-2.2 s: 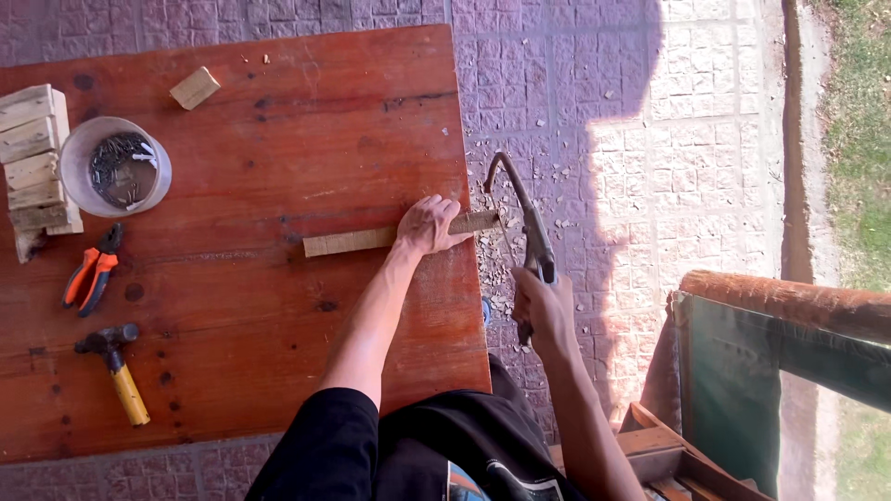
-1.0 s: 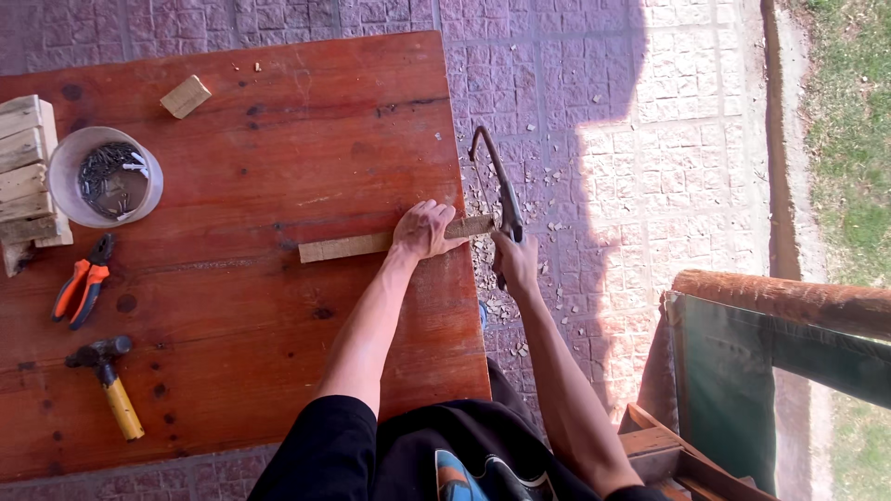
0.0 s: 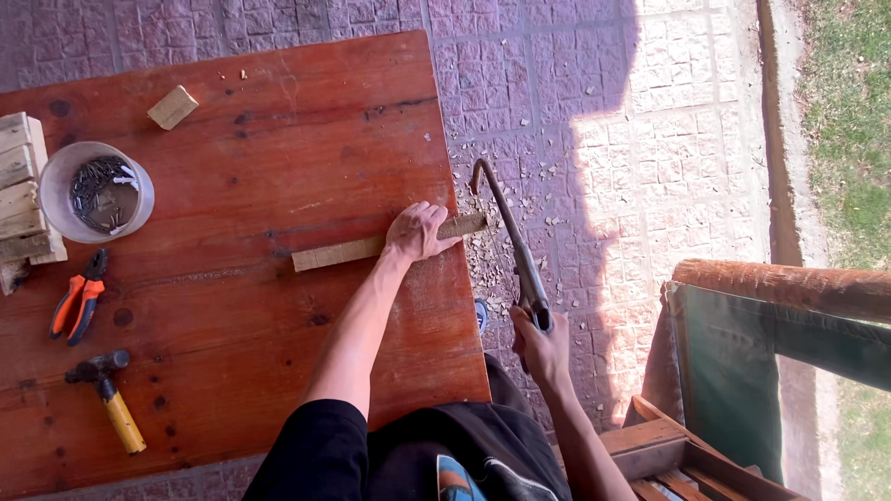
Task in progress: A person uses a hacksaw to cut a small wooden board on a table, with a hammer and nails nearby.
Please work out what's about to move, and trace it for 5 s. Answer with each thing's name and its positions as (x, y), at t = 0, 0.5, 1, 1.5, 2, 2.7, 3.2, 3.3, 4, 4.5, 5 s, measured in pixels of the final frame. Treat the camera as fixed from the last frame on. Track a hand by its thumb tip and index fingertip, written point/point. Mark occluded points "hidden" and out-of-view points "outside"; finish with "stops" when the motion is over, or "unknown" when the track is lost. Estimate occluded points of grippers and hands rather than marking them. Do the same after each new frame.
metal hacksaw: (518, 246) (515, 249) (491, 180) (490, 176) (521, 248) (509, 210) (508, 205) (513, 205) (500, 204) (514, 211) (524, 219)
right hand: (509, 311)/(514, 346) (506, 317)/(512, 347) (481, 229)/(489, 249) (485, 235)/(491, 255) (512, 315)/(520, 347) (499, 244)/(509, 266) (497, 226)/(510, 248) (500, 233)/(517, 254) (489, 234)/(496, 249) (535, 218)/(552, 238) (518, 257)/(535, 281)

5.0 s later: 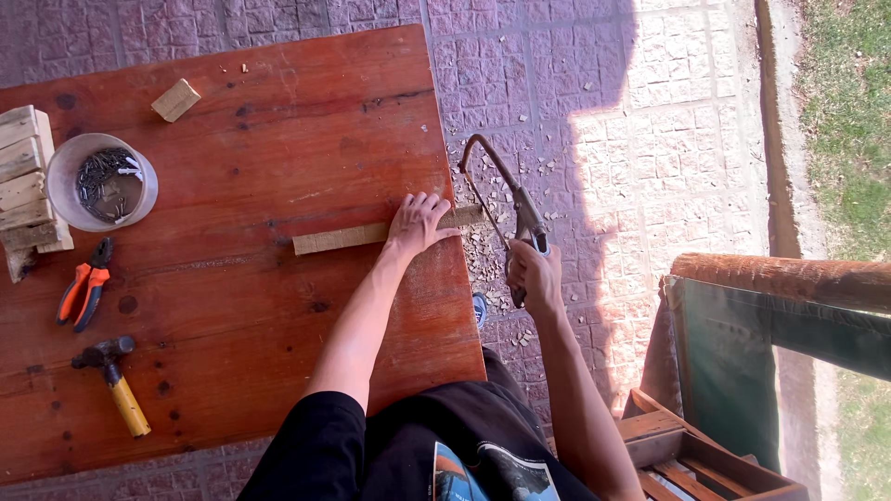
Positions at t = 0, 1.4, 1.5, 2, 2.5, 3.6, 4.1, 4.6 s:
metal hacksaw: (515, 206) (515, 242) (514, 244) (502, 217) (492, 187) (505, 237) (503, 235) (495, 197)
right hand: (510, 243)/(526, 266) (505, 299)/(519, 326) (504, 303)/(519, 331) (490, 272)/(501, 296) (480, 232)/(489, 252) (524, 271)/(508, 317) (524, 282)/(507, 327) (511, 230)/(493, 273)

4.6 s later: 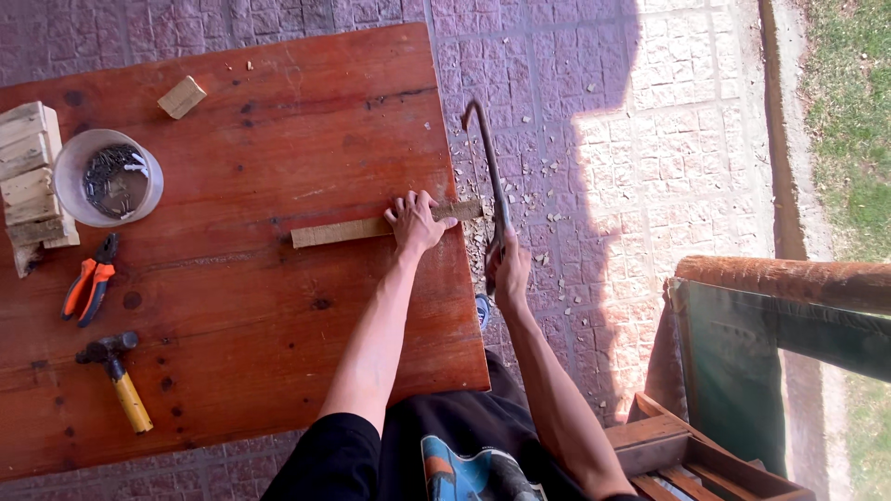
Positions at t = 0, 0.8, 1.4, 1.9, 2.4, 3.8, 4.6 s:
metal hacksaw: (497, 192) (507, 246) (500, 226) (495, 201) (509, 243) (497, 226) (502, 219)
left hand: (455, 221)/(433, 208) (456, 221)/(434, 208) (455, 220)/(433, 208) (455, 221)/(435, 207) (454, 221)/(436, 207) (434, 223)/(414, 203) (433, 233)/(440, 200)
right hand: (513, 225)/(495, 268) (527, 296)/(513, 344) (517, 272)/(499, 320) (512, 241)/(500, 284) (532, 293)/(515, 338) (517, 280)/(507, 326) (520, 233)/(511, 286)

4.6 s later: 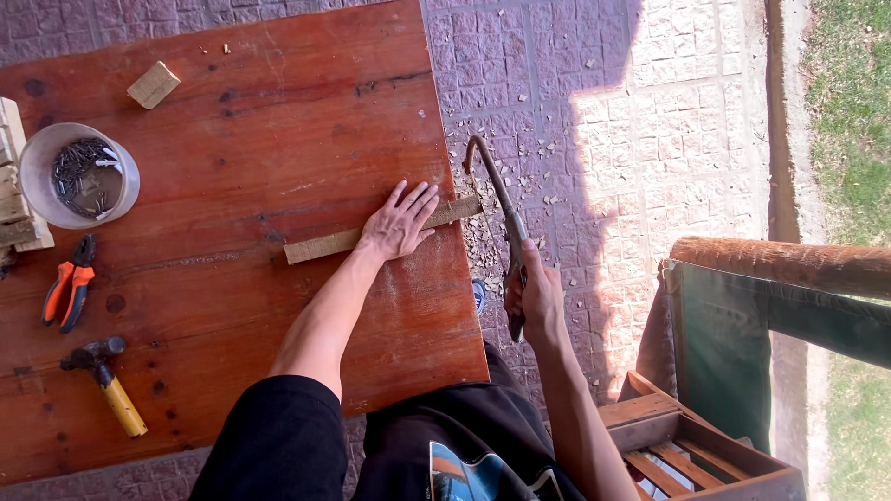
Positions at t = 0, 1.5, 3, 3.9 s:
metal hacksaw: (510, 224) (491, 178) (504, 205) (498, 193)
right hand: (529, 240)/(519, 295) (486, 201)/(487, 220) (494, 251)/(496, 272) (493, 228)/(495, 251)

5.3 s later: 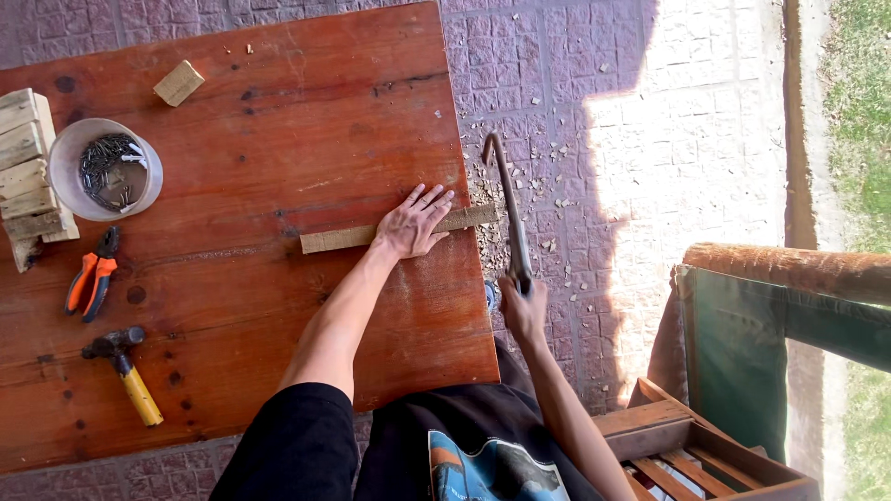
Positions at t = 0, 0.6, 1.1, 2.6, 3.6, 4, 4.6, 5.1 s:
metal hacksaw: (512, 221) (529, 237) (507, 185) (534, 240) (525, 200) (531, 247) (528, 232) (522, 191)
right hand: (498, 279)/(500, 304) (520, 302)/(531, 330) (498, 235)/(499, 258) (515, 297)/(528, 327) (511, 246)/(522, 270) (516, 312)/(529, 338) (511, 294)/(522, 322) (506, 233)/(515, 254)

